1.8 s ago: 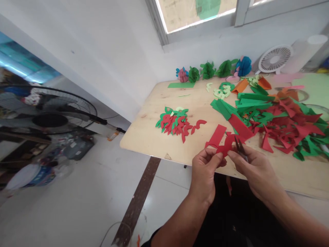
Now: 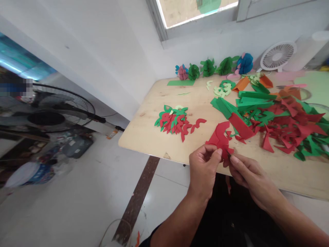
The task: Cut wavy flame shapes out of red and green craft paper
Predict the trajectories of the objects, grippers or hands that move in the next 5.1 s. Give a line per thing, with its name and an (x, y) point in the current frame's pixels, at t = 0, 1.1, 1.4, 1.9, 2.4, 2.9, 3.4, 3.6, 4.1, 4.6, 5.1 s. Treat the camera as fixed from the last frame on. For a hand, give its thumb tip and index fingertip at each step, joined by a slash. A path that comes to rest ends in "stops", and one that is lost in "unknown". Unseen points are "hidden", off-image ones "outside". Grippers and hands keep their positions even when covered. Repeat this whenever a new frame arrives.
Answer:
small dark thread snips: (230, 156) (230, 155) (230, 155) (230, 155) (230, 156) (237, 153) (242, 153) (248, 153) (254, 152) (245, 156) (232, 159)
red paper flame cutout: (223, 143) (222, 142) (222, 142) (224, 144) (223, 144) (221, 144) (222, 145) (206, 135) (188, 129) stops
flat red paper rectangle: (213, 139) (213, 139) (213, 139) (213, 139) (213, 139) (213, 139) (213, 139) (213, 139) (213, 139) (223, 132) (224, 133)
small red paper offcuts: (236, 138) (236, 138) (236, 138) (236, 138) (236, 138) (236, 138) (236, 138) (236, 138) (236, 138) (236, 138) (231, 143)
left hand: (223, 149)/(222, 154) (222, 150)/(221, 153) (224, 150)/(222, 155) (225, 152)/(223, 156) (224, 150)/(221, 153) (224, 150)/(219, 153) (227, 147)/(224, 152) (213, 142)/(210, 147) (201, 139)/(200, 135) (218, 136)/(215, 133) (217, 135)/(217, 134)
right hand: (230, 157)/(227, 170) (229, 156)/(227, 170) (230, 156)/(228, 170) (230, 156)/(229, 171) (229, 157)/(230, 171) (235, 155)/(233, 166) (230, 156)/(232, 161) (234, 156)/(238, 163) (242, 148)/(239, 145) (238, 155)/(234, 156) (230, 159)/(225, 157)

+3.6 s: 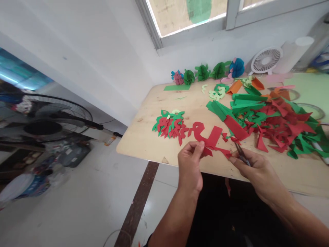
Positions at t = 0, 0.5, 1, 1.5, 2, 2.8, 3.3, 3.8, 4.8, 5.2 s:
small dark thread snips: (242, 154) (249, 153) (241, 157) (229, 160) (239, 146) (256, 149) (281, 150) (303, 160) (246, 139) (239, 138)
red paper flame cutout: (202, 139) (185, 133) (185, 132) (185, 132) hidden hidden hidden hidden hidden hidden
flat red paper rectangle: (214, 136) (214, 136) (218, 134) (218, 135) (210, 125) (245, 153) (263, 155) (281, 155) (232, 148) (217, 140)
small red paper offcuts: (227, 144) (227, 144) (227, 144) (225, 145) (228, 140) (229, 138) (226, 140) (235, 146) hidden hidden
long folded red paper strip: (236, 128) (236, 128) (236, 128) (236, 128) (236, 128) (236, 128) (236, 128) (247, 121) (250, 124) (250, 124)
left hand: (208, 144)/(205, 150) (198, 142)/(197, 138) (214, 138)/(212, 136) (213, 137)/(213, 136) (205, 127)/(202, 119) (247, 175)/(259, 165) (228, 139)/(217, 124) (258, 130)/(243, 118) (229, 146)/(224, 153) (223, 143)/(223, 147)
right hand: (229, 158)/(233, 164) (238, 149)/(235, 146) (234, 157)/(231, 157) (227, 161)/(222, 159) (237, 146)/(232, 141) (241, 150)/(247, 158) (262, 147)/(277, 162) (282, 148)/(294, 164) (233, 143)/(237, 147) (228, 143)/(229, 148)

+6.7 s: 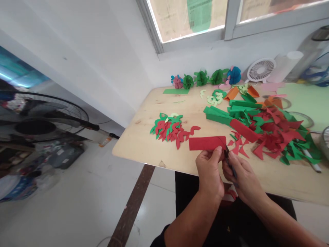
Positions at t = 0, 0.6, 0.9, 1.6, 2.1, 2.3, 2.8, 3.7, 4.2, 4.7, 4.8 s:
small dark thread snips: (230, 162) (228, 158) (226, 155) (225, 156) (225, 155) (225, 154) (225, 155) stops
left hand: (222, 147)/(222, 152) (222, 147)/(221, 153) (222, 148)/(221, 153) (223, 149)/(222, 156) (224, 149)/(222, 157) (224, 148)/(222, 157) (223, 150)/(223, 157) (223, 151)/(224, 160) (223, 150)/(223, 155) stops
right hand: (227, 152)/(230, 171) (228, 152)/(231, 173) (226, 153)/(230, 172) (225, 154)/(230, 173) (225, 153)/(231, 172) (225, 153)/(229, 171) (226, 154)/(232, 174) (225, 154)/(224, 169) stops

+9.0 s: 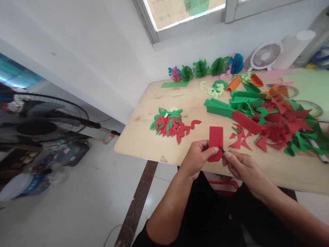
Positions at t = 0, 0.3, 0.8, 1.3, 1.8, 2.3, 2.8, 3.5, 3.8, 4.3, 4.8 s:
small dark thread snips: (224, 152) (223, 152) (223, 152) (224, 153) (226, 153) hidden hidden hidden hidden (233, 164) (234, 163)
flat red paper rectangle: (216, 143) (217, 142) (217, 142) (217, 143) (217, 143) (220, 147) (222, 148) (221, 148) (221, 147) stops
left hand: (222, 148)/(223, 150) (221, 147)/(220, 150) (221, 147)/(219, 151) (221, 147)/(219, 152) (220, 146)/(216, 149) (223, 149)/(222, 153) (228, 151)/(226, 158) (222, 146)/(222, 146) (222, 145)/(221, 147) stops
right hand: (224, 152)/(224, 167) (224, 151)/(223, 167) (222, 151)/(224, 166) (223, 152)/(226, 165) (226, 152)/(229, 166) (229, 151)/(231, 167) (229, 150)/(230, 166) (227, 150)/(229, 166) (228, 149)/(232, 168) (226, 151)/(225, 165) (225, 150)/(227, 163)

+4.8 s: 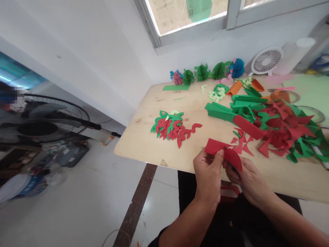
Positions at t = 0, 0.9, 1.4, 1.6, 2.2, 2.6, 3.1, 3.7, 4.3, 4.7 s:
small dark thread snips: (235, 169) hidden hidden hidden (228, 155) stops
flat red paper rectangle: (224, 151) (224, 153) (224, 154) (224, 154) (223, 157) (222, 156) (222, 157) (221, 159) stops
left hand: (225, 149)/(225, 154) (223, 150)/(224, 149) (223, 150)/(224, 148) (225, 151)/(226, 149) (223, 150)/(226, 146) (224, 149)/(226, 145) (224, 151)/(227, 148) (227, 152)/(227, 151) (225, 153)/(226, 153) (225, 152)/(225, 154)
right hand: (227, 156)/(228, 169) (229, 155)/(231, 171) (228, 155)/(228, 170) (229, 155)/(230, 171) (228, 155)/(234, 173) (227, 155)/(234, 173) (228, 156)/(236, 173) (227, 154)/(235, 171) stops

